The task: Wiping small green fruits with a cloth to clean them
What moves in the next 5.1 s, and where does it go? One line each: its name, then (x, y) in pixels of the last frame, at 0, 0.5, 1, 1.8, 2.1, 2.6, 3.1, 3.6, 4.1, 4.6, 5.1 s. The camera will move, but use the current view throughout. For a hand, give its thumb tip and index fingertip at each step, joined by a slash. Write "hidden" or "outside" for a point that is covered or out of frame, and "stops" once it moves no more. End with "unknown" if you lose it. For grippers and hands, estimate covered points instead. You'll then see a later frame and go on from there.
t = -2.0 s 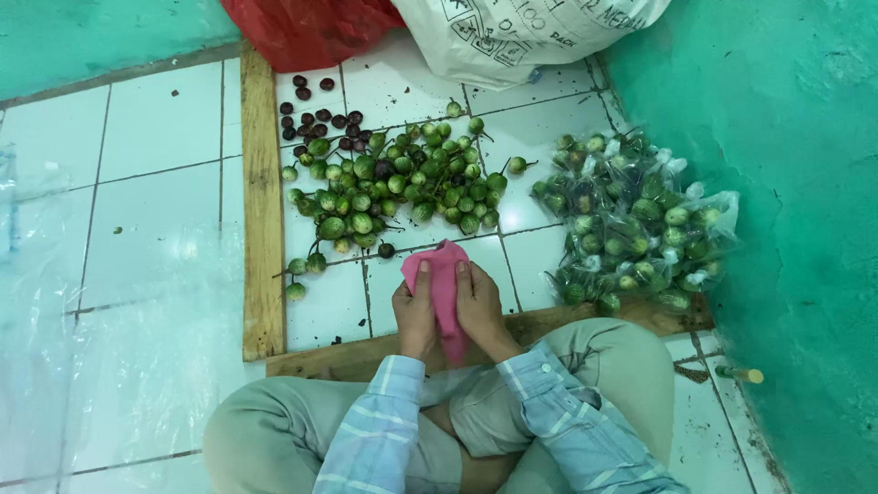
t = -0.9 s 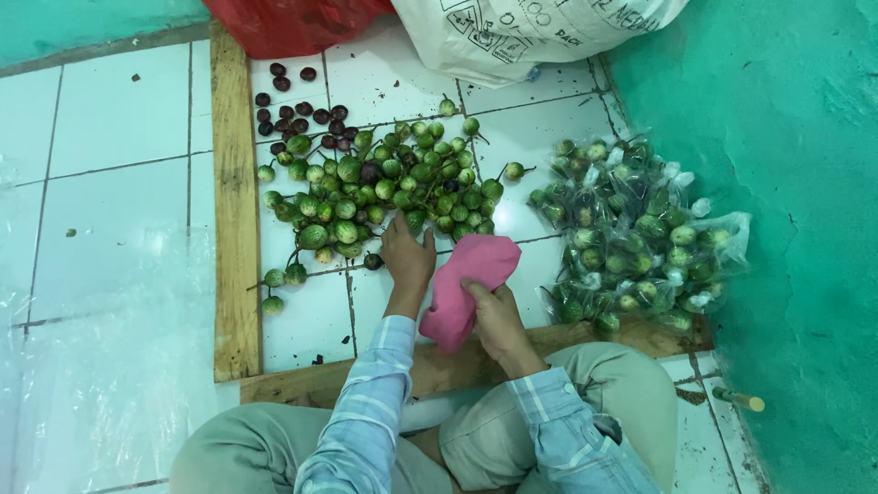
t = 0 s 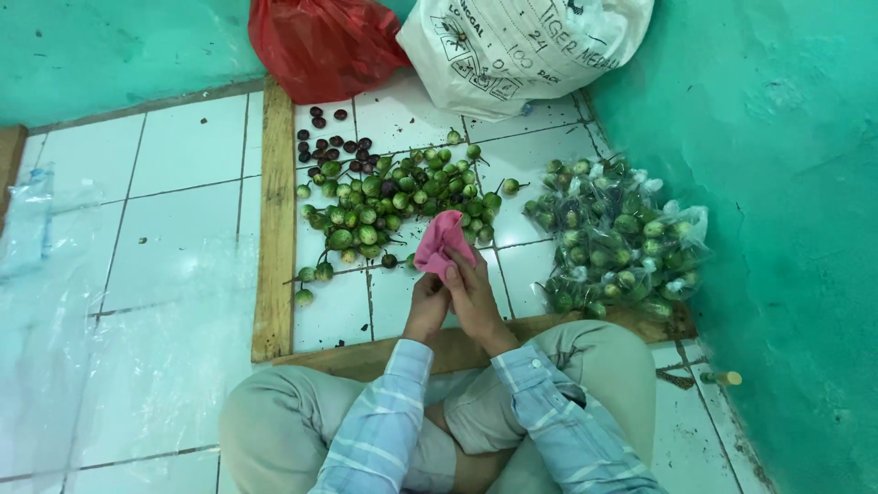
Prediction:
pink cloth: (443, 243) (428, 284) (432, 298) (438, 234) (444, 228) (429, 230) (440, 247) (451, 225) (423, 218) (450, 219) (449, 215)
oval green eggplant with long stem: hidden hidden (425, 329) (425, 248) (433, 233) (432, 232) (432, 232) (431, 222) (428, 226) (425, 230) (422, 234)
left hand: (450, 273)/(446, 264) (449, 307)/(446, 297) (444, 309)/(441, 293) (436, 243)/(439, 232) (431, 237)/(434, 229) (431, 240)/(432, 231) (432, 246)/(433, 236) (440, 241)/(443, 233) (428, 240)/(429, 226) (417, 238)/(420, 225) (414, 237)/(423, 227)
right hand: (449, 262)/(448, 244) (456, 292)/(443, 282) (432, 292)/(435, 280) (433, 218)/(434, 214) (448, 213)/(443, 218) (436, 219)/(429, 219) (439, 217)/(435, 222) (458, 215)/(451, 234) (427, 223)/(424, 240) (466, 214)/(452, 227) (452, 209)/(437, 230)

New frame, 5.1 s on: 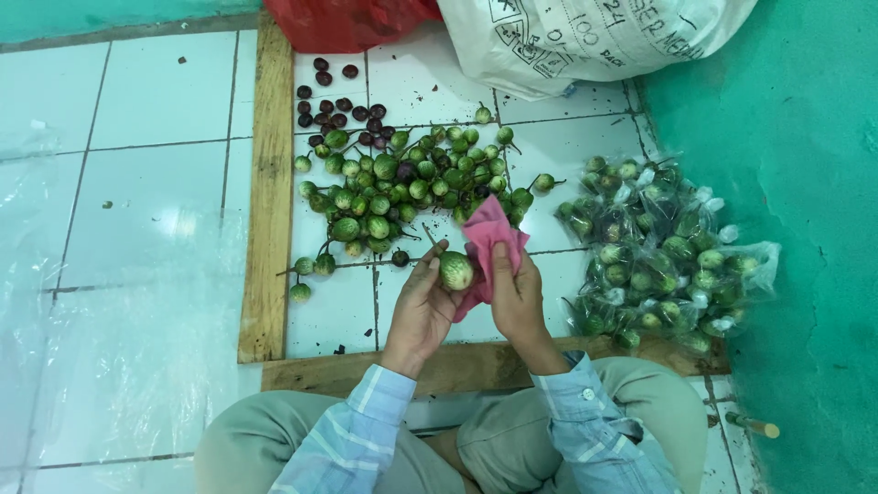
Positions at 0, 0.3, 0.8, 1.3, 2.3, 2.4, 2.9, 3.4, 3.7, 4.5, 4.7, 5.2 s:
pink cloth: (490, 247) (429, 257) (492, 241) (477, 260) (476, 252) (456, 267) (466, 271) (472, 268) (502, 255) (477, 266) (479, 265) (475, 259)
oval green eggplant with long stem: (456, 270) (455, 271) (453, 273) (462, 283) (448, 278) (441, 291) (432, 287) (456, 291) (465, 297) (463, 277) (460, 269) (460, 290)
left hand: (438, 260)/(448, 245) (429, 263)/(442, 248) (446, 265)/(452, 243) (484, 293)/(456, 247) (429, 269)/(453, 256) (425, 266)/(443, 254) (420, 259)/(443, 256) (438, 262)/(458, 274) (448, 269)/(470, 294) (466, 277)/(454, 245) (475, 282)/(461, 251) (478, 282)/(467, 248)
right hand: (496, 242)/(472, 264) (430, 290)/(429, 244) (507, 239)/(486, 251) (478, 255)/(470, 263) (498, 244)/(467, 262) (447, 278)/(444, 274) (463, 265)/(457, 284) (463, 265)/(468, 282) (505, 242)/(502, 254) (486, 251)/(476, 277) (490, 252)/(472, 275) (474, 266)/(472, 278)

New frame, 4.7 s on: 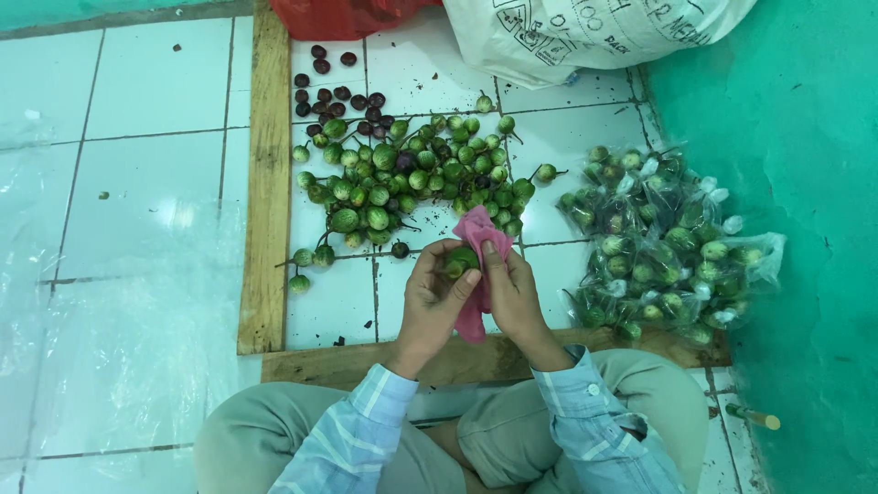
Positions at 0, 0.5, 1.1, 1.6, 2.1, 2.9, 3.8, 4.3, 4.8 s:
pink cloth: (480, 257) (476, 250) (479, 239) (501, 235) (484, 247) (487, 259) (478, 257) stops
oval green eggplant with long stem: (461, 261) (462, 282) (458, 277) (480, 259) (479, 260) (478, 263) (463, 268) stops
left hand: (477, 274)/(462, 242) (480, 274)/(469, 239) (478, 272)/(473, 237) (480, 270)/(471, 239) (471, 263)/(471, 248) (471, 260)/(473, 248) (448, 251)/(454, 242) (452, 248)/(452, 260) (450, 246)/(451, 258)
right hand: (492, 243)/(473, 266) (476, 258)/(473, 270) (471, 250)/(462, 248) (504, 237)/(491, 242) (482, 242)/(474, 251) (487, 238)/(472, 235) (480, 253)/(471, 259) (466, 262)/(470, 268) (474, 257)/(472, 270)

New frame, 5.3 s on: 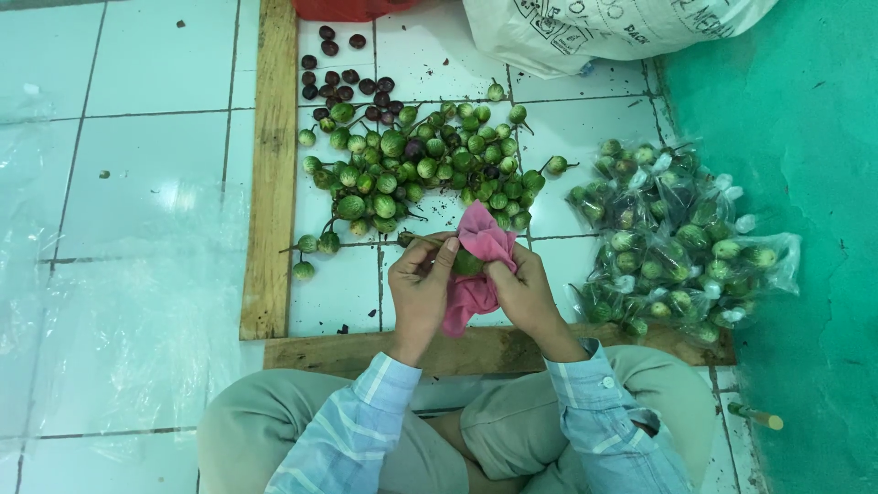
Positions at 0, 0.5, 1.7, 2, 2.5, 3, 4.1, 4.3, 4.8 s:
pink cloth: (480, 257) (474, 251) (471, 248) (454, 248) (494, 242) (561, 231) (584, 248) (576, 240) (562, 218)
oval green eggplant with long stem: (468, 261) (459, 262) (446, 268) (448, 267) (451, 266) (449, 265) (446, 263) (442, 270) (433, 288)
left hand: (456, 241)/(457, 257) (456, 241)/(458, 261) (439, 238)/(451, 246) (432, 244)/(447, 258) (455, 250)/(456, 248) (435, 295)/(407, 269) (464, 283)/(448, 264) (482, 260)/(470, 243) (503, 211)/(489, 191)
right hand: (487, 263)/(486, 273) (476, 249)/(463, 233) (482, 252)/(457, 243) (445, 268)/(450, 255) (491, 248)/(496, 227) (568, 223)/(570, 219) (600, 242)/(593, 227) (589, 236)/(601, 221) (573, 209)/(576, 202)

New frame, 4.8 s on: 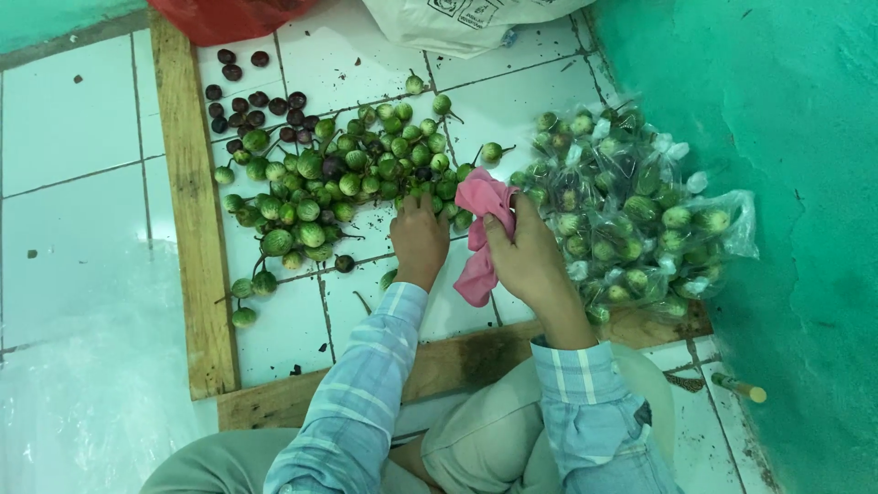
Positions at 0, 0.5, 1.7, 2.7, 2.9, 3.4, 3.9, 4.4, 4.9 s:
pink cloth: (481, 226) (469, 212) (379, 307) (348, 317) (380, 292) (421, 265) (396, 285) (386, 289) (361, 310)
small round green eggplant: (432, 204) (445, 205) hidden hidden hidden (376, 288) (375, 303) hidden hidden
left hand: (444, 214)/(425, 196) (440, 208)/(439, 199) (386, 304)/(380, 293) (391, 294)/(387, 290) (388, 292)/(391, 298) (362, 292)/(367, 292) (364, 288)/(372, 292) (370, 290)/(375, 302) (370, 288)/(373, 295)
right hand: (487, 217)/(498, 203) (478, 205)/(484, 199) (363, 307)/(385, 309) (342, 330)/(354, 275) (368, 304)/(390, 290) (420, 266)/(428, 279) (398, 295)/(403, 303) (390, 303)/(390, 291) (348, 333)/(347, 294)

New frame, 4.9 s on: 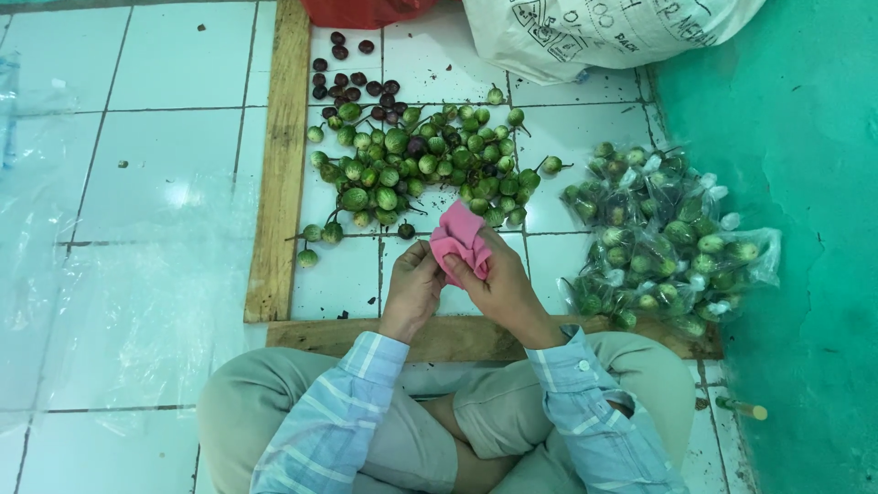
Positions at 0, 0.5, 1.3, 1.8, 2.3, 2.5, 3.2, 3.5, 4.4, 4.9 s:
pink cloth: (460, 242) (465, 242) (480, 240) (476, 243) (474, 242) (471, 240) (475, 239) (481, 240) (473, 242) (472, 245)
left hand: (446, 242)/(445, 249) (445, 237)/(447, 250) (453, 243)/(452, 240) (452, 242)/(453, 235) (444, 239)/(441, 227) (442, 241)/(443, 238) (457, 253)/(455, 234) (453, 253)/(453, 236) (447, 245)/(455, 231) (441, 244)/(459, 249)
right hand: (446, 257)/(449, 227) (459, 257)/(465, 268) (477, 239)/(477, 264) (460, 243)/(465, 265) (456, 247)/(460, 268) (449, 256)/(457, 256) (460, 252)/(466, 261) (466, 244)/(469, 259) (450, 252)/(467, 274) (448, 255)/(459, 273)

